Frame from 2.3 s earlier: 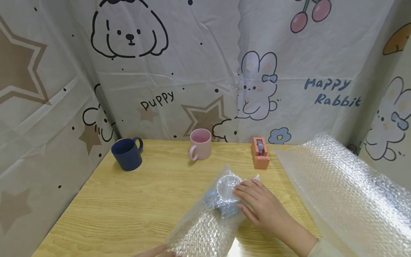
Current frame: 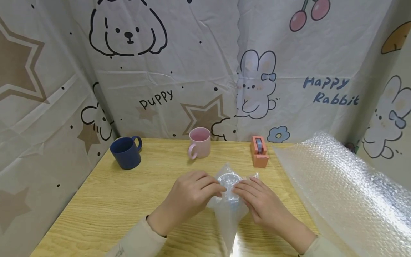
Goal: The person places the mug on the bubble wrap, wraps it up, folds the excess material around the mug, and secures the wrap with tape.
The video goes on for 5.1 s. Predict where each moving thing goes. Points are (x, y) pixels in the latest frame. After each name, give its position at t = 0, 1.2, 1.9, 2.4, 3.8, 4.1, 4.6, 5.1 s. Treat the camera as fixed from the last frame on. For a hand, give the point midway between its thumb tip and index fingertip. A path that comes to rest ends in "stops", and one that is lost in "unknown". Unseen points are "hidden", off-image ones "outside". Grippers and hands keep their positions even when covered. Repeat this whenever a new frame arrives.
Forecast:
bubble wrap sheet around mug: (228, 207) (229, 204) (232, 203) (232, 203) (236, 198) stops
left hand: (219, 188) (226, 175) (225, 192) stops
right hand: (232, 191) (233, 194) (233, 193) (234, 195) (245, 155) (246, 148) (257, 148) (256, 154)

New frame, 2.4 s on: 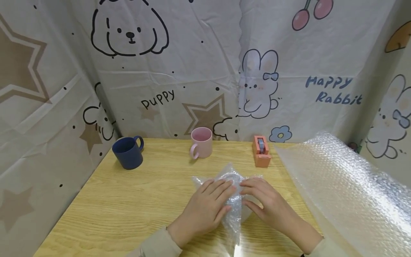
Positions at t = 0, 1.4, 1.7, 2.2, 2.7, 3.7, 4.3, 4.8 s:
right hand: (236, 195) (247, 155) (248, 148) (259, 148) (258, 154) stops

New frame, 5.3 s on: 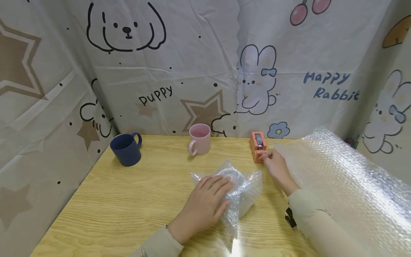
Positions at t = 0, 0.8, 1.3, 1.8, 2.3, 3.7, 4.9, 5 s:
strip of clear tape: (261, 156) (262, 158) (264, 158) (263, 157) (263, 158) (264, 161) (233, 164) (233, 165)
right hand: (258, 156) (259, 157) (258, 160) (257, 160) (255, 160) (258, 160) (227, 164) (227, 165)

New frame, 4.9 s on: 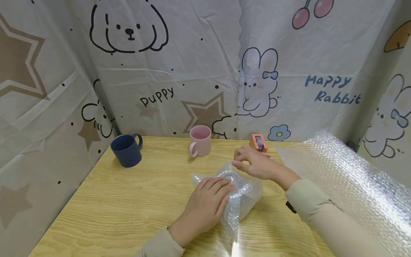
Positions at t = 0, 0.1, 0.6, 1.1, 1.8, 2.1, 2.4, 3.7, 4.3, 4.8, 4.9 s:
strip of clear tape: (234, 166) (233, 167) (233, 174) (234, 176) (235, 175) (240, 172) (241, 173) (240, 174) hidden hidden hidden
left hand: (227, 188) (227, 188) (227, 189) (227, 189) (227, 188) (227, 188) (227, 188) (226, 188) (226, 184) (230, 197) (227, 195)
right hand: (228, 166) (227, 167) (228, 172) (232, 174) (232, 172) (236, 168) (237, 168) (236, 172) (244, 162) (258, 173) (260, 174)

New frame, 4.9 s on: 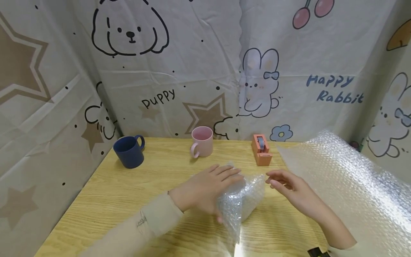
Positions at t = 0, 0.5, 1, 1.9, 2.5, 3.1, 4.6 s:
bubble wrap sheet around mug: (239, 198) (240, 199) (240, 197) (229, 193) (194, 183) (174, 170) (170, 151)
light blue mug: (235, 194) (235, 195) (235, 195) (225, 190) (189, 182) (169, 170) (166, 152)
left hand: (229, 196) (229, 192) (231, 190) (217, 181) (185, 174) (167, 163) (162, 144)
right hand: (262, 175) (265, 183) (264, 183) (261, 185) (260, 186) (260, 187) (254, 191)

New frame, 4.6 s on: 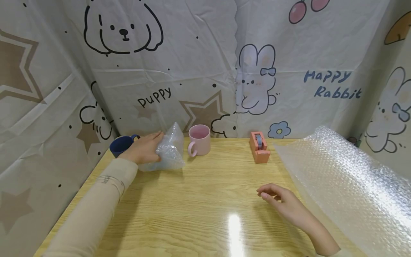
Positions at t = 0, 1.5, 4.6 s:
bubble wrap sheet around mug: (167, 151) (162, 150) (159, 153)
left hand: (159, 144) (163, 159) (175, 193)
right hand: (252, 189) (289, 221) unknown

